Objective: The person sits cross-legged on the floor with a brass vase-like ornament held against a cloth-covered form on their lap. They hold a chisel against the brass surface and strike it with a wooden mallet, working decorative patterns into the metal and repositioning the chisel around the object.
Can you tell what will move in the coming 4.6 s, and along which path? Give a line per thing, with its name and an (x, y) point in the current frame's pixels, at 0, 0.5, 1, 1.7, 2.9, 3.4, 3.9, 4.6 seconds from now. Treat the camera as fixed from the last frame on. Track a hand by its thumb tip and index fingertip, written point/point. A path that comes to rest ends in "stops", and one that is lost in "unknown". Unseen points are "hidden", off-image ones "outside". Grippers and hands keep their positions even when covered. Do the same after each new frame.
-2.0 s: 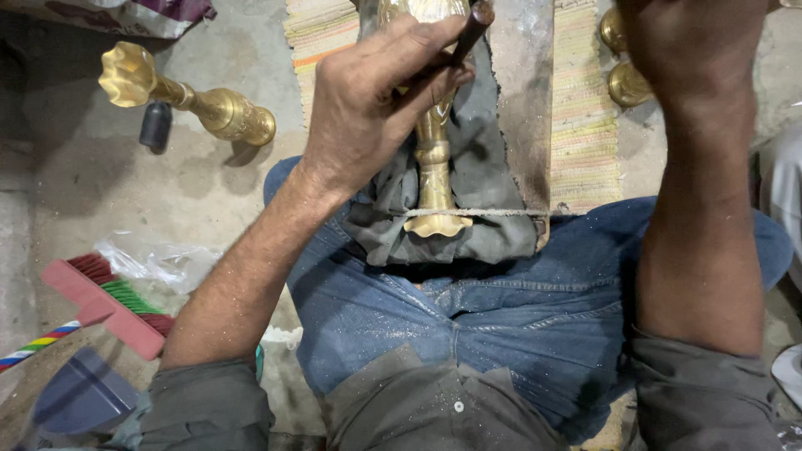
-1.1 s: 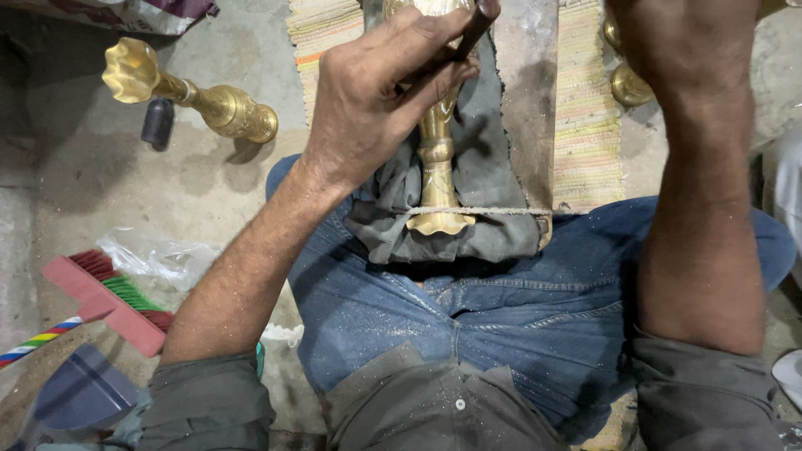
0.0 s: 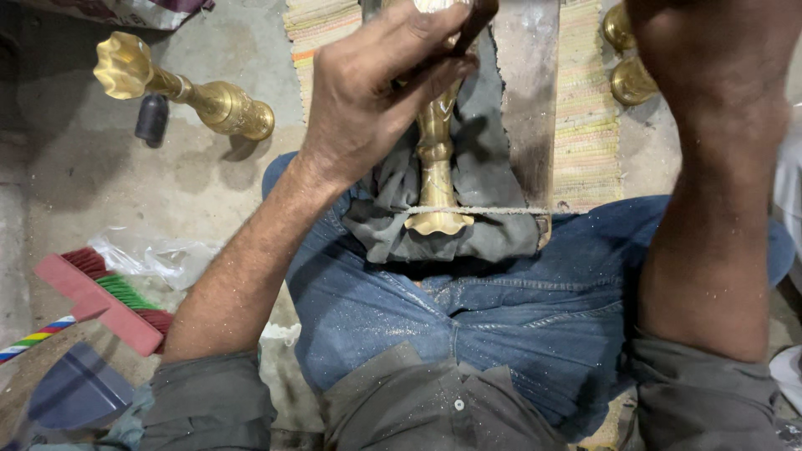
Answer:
dark metal chisel: (469, 34) (470, 36) (471, 39) (470, 48) (449, 62) stops
wooden block mallet: hidden hidden hidden outside hidden hidden (545, 13) (526, 20)
left hand: (460, 73)/(460, 17) (467, 76)/(467, 15) (472, 80)/(473, 26) (465, 81)/(465, 37) (451, 96)/(444, 47) (454, 102)/(449, 61) (451, 96)/(445, 45) (452, 90)/(444, 39)

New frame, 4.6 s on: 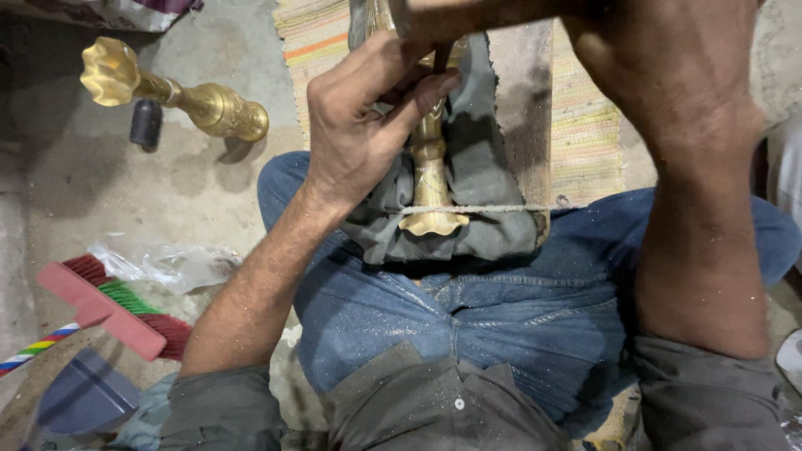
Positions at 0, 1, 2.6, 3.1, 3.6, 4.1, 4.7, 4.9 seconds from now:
dark metal chisel: (441, 58) (450, 52) (455, 56) (454, 59) (427, 38) (443, 46) (438, 48) (437, 54)
wooden block mallet: (520, 10) hidden hidden hidden hidden outside (542, 4) (541, 7)
left hand: (445, 85)/(435, 33) (450, 85)/(444, 36) (460, 87)/(458, 40) (453, 86)/(455, 51) (445, 79)/(442, 25) stops

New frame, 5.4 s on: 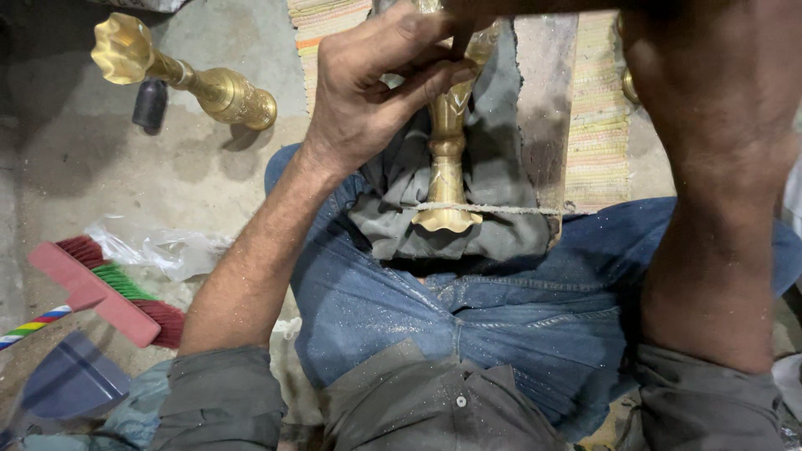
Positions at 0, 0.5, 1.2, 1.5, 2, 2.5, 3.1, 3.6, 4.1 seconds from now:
dark metal chisel: (460, 45) (462, 41) (465, 44) (466, 44) (463, 46) (462, 47) (460, 51) (352, 62) (426, 59)
wooden block mallet: (564, 4) (557, 5) (547, 7) hidden hidden hidden hidden outside (547, 4)
engraved brass vase: (449, 104) (449, 104) (449, 104) (449, 104) (449, 104) (449, 104) (449, 104) (445, 82) (449, 67)
left hand: (461, 75)/(462, 32) (462, 75)/(462, 32) (465, 75)/(461, 38) (466, 73)/(463, 29) (460, 69)/(462, 26) (463, 75)/(468, 31) (459, 79)/(466, 47) (371, 70)/(352, 31) (445, 91)/(423, 37)
right hand: (658, 13)/(661, 15) (653, 6)/(654, 14) (652, 3)/(658, 13) outside/(656, 12) (649, 6)/(655, 21) (651, 9)/(650, 20) (633, 23)/(647, 19) (451, 49)/outside (487, 45)/outside

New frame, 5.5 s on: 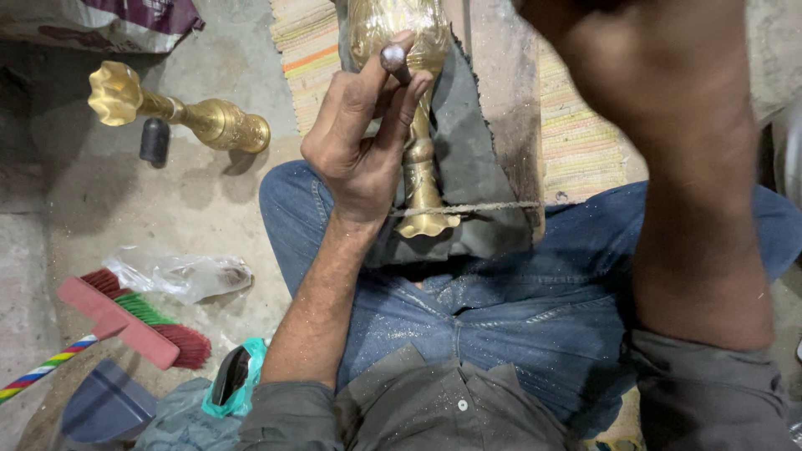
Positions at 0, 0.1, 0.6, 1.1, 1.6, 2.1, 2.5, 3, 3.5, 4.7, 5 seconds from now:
dark metal chisel: (402, 75) (404, 78) (408, 74) (411, 70) (415, 60) (420, 55) (421, 53) (423, 52) (424, 59) (430, 51) (432, 51)
left hand: (424, 89)/(395, 53) (424, 88)/(396, 57) (429, 87)/(402, 55) (429, 83)/(402, 45) (433, 87)/(406, 42) (437, 78)/(409, 35) (434, 83)/(409, 44) (438, 80)/(410, 39) (434, 86)/(414, 46) (441, 86)/(423, 33) (441, 85)/(423, 40)

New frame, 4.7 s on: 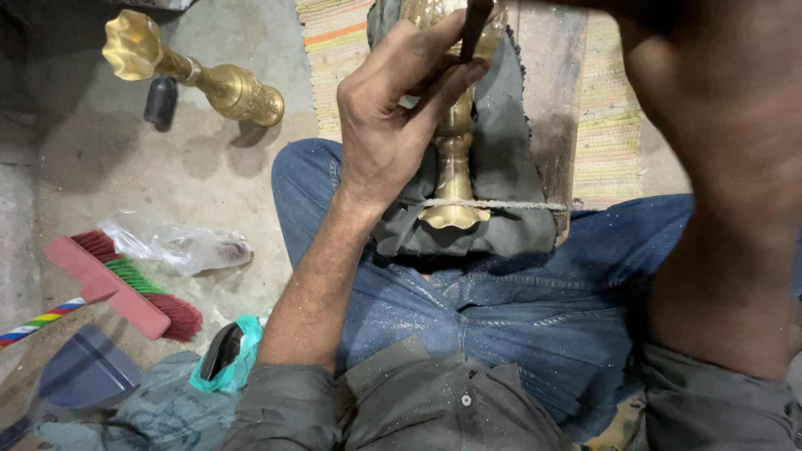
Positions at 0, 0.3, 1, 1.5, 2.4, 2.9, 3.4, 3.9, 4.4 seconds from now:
dark metal chisel: (471, 39) (472, 39) (472, 44) (468, 54) (465, 56) (453, 70) (444, 66) (452, 68) hidden
wooden block mallet: hidden hidden hidden (571, 12) (586, 7) outside outside outside outside
left hand: (476, 77)/(467, 20) (476, 76)/(466, 27) (477, 79)/(464, 27) (473, 82)/(468, 28) (474, 87)/(477, 36) (455, 105)/(458, 54) (467, 79)/(448, 44) (477, 77)/(461, 39) (472, 84)/(451, 52)

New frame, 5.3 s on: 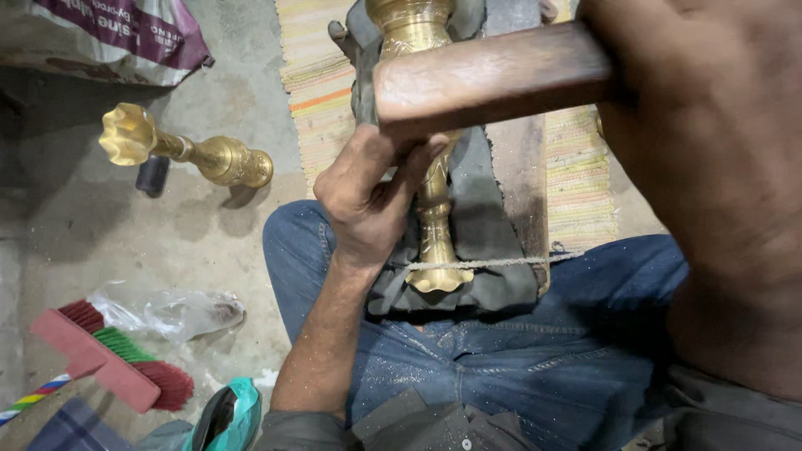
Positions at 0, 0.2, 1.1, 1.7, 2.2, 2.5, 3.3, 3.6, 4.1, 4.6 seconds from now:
dark metal chisel: hidden hidden (426, 130) (428, 127) (431, 124) (434, 116) (424, 112) (430, 114) (443, 119) (443, 113)
wooden block mallet: (533, 73) (538, 73) (540, 64) (540, 67) (555, 48) (563, 44) (573, 58) (562, 76) (608, 11) hidden
left hand: (440, 147)/(417, 123) (438, 142)/(415, 129) (443, 140)/(420, 124) (447, 143)/(430, 113) (449, 143)/(428, 107) (451, 142)/(434, 108) (438, 135)/(417, 86) (453, 131)/(431, 96) (458, 137)/(433, 99) (459, 133)/(435, 93)
right hand: (614, 59)/(595, 35) (598, 49)/(586, 28) (583, 63)/(586, 45) (589, 52)/(592, 41) (575, 53)/(576, 38) (580, 56)/(581, 40) (591, 49)/(591, 25) (601, 54)/(597, 26) (581, 53)/(612, 53) (621, 30)/(625, 21)

